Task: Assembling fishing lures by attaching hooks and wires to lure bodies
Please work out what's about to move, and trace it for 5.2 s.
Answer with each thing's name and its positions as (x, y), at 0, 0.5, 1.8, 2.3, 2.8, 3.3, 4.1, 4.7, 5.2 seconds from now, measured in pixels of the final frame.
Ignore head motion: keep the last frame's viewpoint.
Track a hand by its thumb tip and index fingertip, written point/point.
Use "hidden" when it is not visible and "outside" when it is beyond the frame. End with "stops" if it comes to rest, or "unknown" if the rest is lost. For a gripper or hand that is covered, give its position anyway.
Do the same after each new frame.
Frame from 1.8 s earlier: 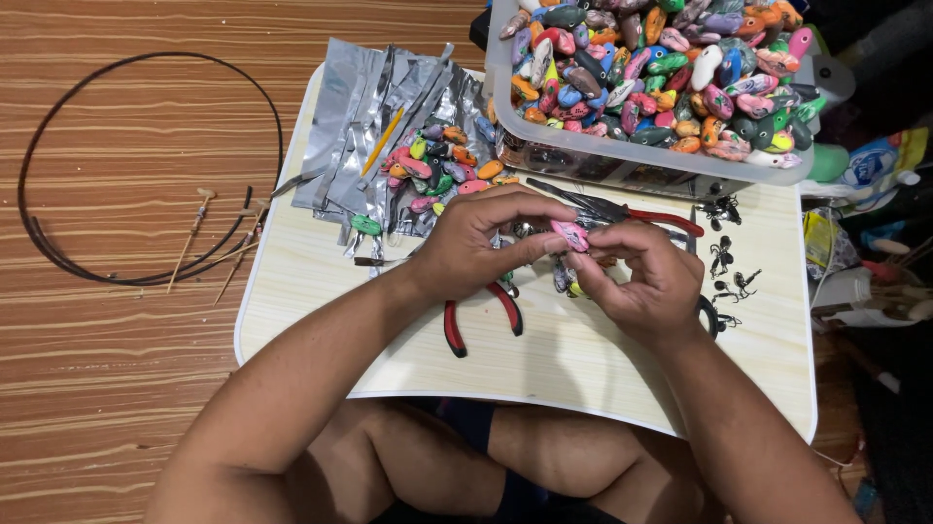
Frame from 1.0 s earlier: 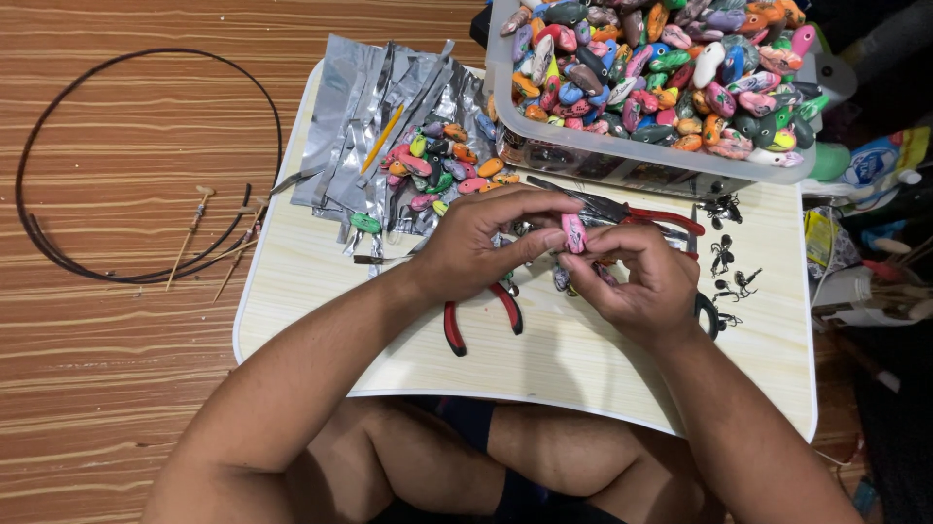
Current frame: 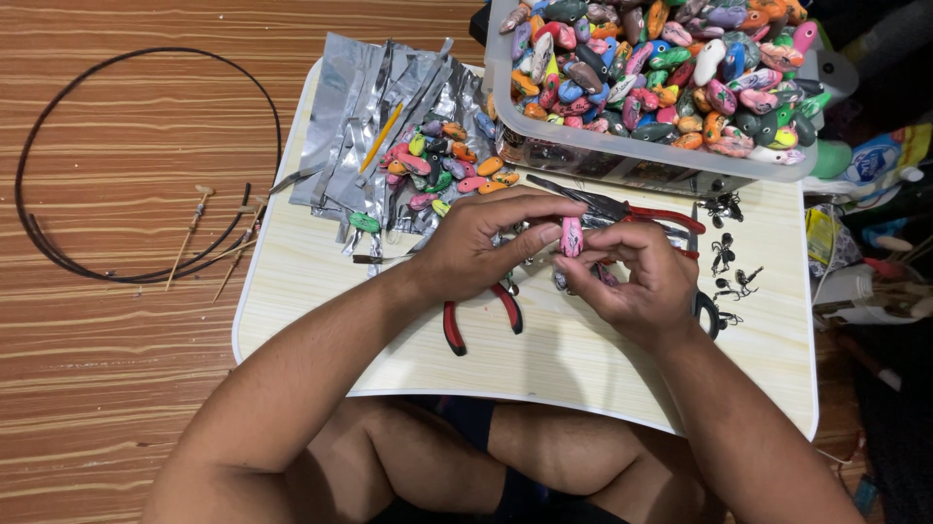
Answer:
pink lure body: (571, 236) (573, 232) (566, 225) (550, 236) (531, 249) stops
red-handled long-nose pliers: (627, 211) (627, 211) (627, 211) (627, 211) (627, 211) (617, 211) (628, 218) (664, 221) (663, 221)
left hand: (554, 232)/(578, 208) (557, 237)/(567, 214) (549, 230)/(555, 208) (520, 189)/(528, 170) (511, 223)/(503, 208) (516, 222)/(505, 218) (519, 190)/(514, 187) stops
right hand: (577, 259)/(611, 235) (583, 256)/(603, 228) (575, 243)/(593, 214) (558, 257)/(561, 225) (532, 272)/(534, 241) (622, 228)/(624, 214) (635, 238)/(648, 223) (682, 242)/(697, 243) (683, 244)/(694, 244)

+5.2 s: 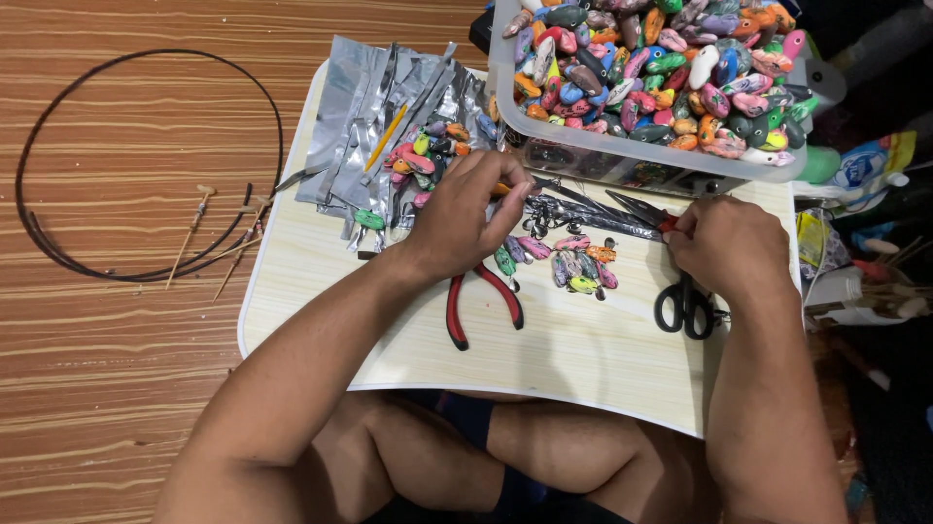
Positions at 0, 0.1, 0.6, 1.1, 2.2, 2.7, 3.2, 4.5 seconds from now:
red-handled long-nose pliers: (665, 221) (665, 221) (682, 231) stops
thin metal wire: (542, 182) (543, 182) (547, 186) (556, 197) (569, 202) (565, 204) (568, 187) (570, 209)
left hand: (526, 191)/(520, 187) (525, 191)/(520, 190) (525, 186)/(518, 183) (522, 189)/(517, 187) (528, 203)/(546, 185) (530, 201)/(546, 183) (519, 186)/(532, 178) (539, 228)/(538, 225)
right hand: (681, 246)/(692, 246) (678, 245)/(690, 246) (600, 225)/(592, 200) (592, 218)/(595, 207) (598, 215)/(596, 207) (596, 216)/(593, 211) (613, 201)/(606, 195) (598, 222)/(599, 217)

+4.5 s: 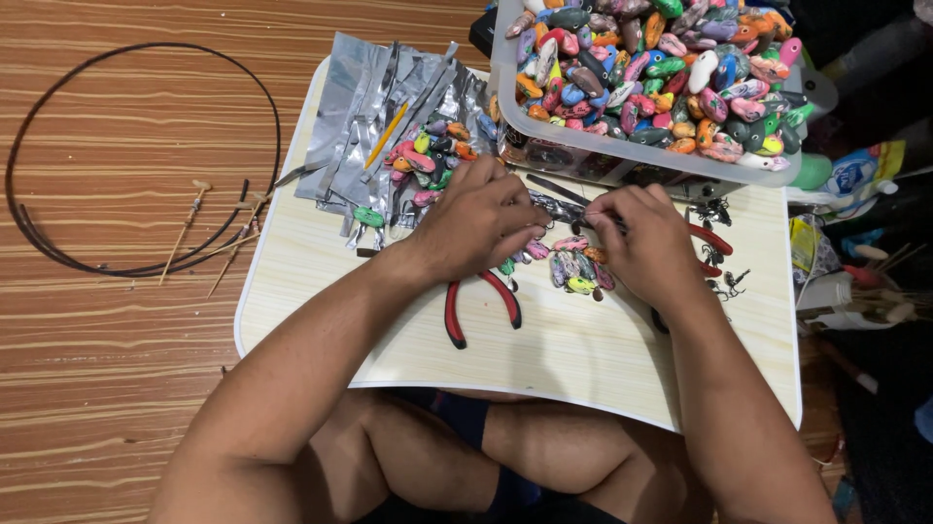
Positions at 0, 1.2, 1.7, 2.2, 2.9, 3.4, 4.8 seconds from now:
left hand: (535, 227)/(534, 224) (540, 209)/(563, 204) (524, 188)/(545, 182) (523, 189)/(543, 183) (525, 187)/(544, 179) (526, 189)/(544, 180) (542, 212)/(555, 196)
right hand: (593, 222)/(594, 217) (585, 217)/(591, 198) (566, 250)/(550, 233) (560, 253)/(542, 235) (549, 259)/(526, 237) (572, 238)/(557, 185) (622, 245)/(588, 195)

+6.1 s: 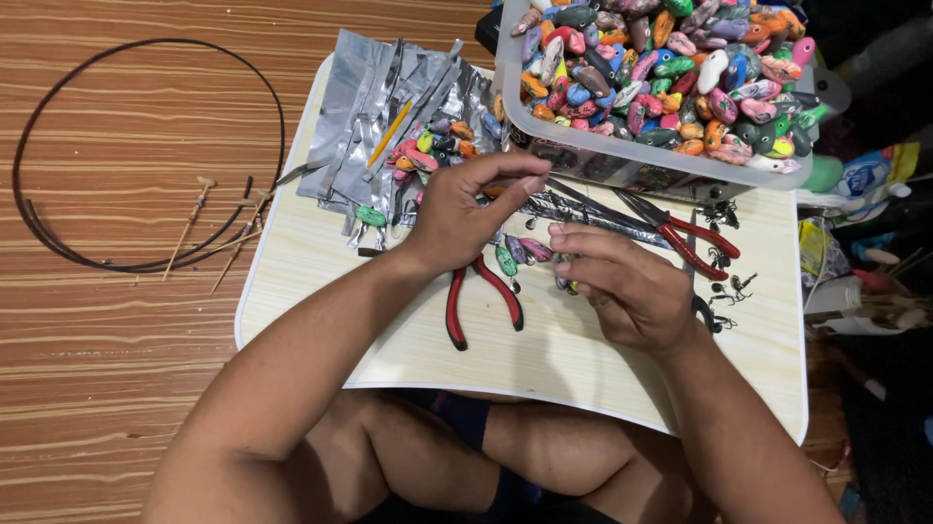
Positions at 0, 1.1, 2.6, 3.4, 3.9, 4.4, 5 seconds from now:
thin metal wire: hidden (561, 243) (571, 243) (579, 243) (579, 229) (588, 178) hidden
left hand: (530, 182)/(543, 165) (551, 251)/(577, 181) (561, 238)/(568, 242) (570, 253)/(581, 233) (559, 233)/(560, 229) (524, 169)/(523, 161) (514, 200)/(505, 198)
right hand: (572, 280)/(554, 268) (571, 249)/(562, 238) (578, 253)/(585, 243) (589, 247)/(594, 238) (601, 230)/(604, 223) (656, 208)/(669, 202) (725, 187)/(737, 186)

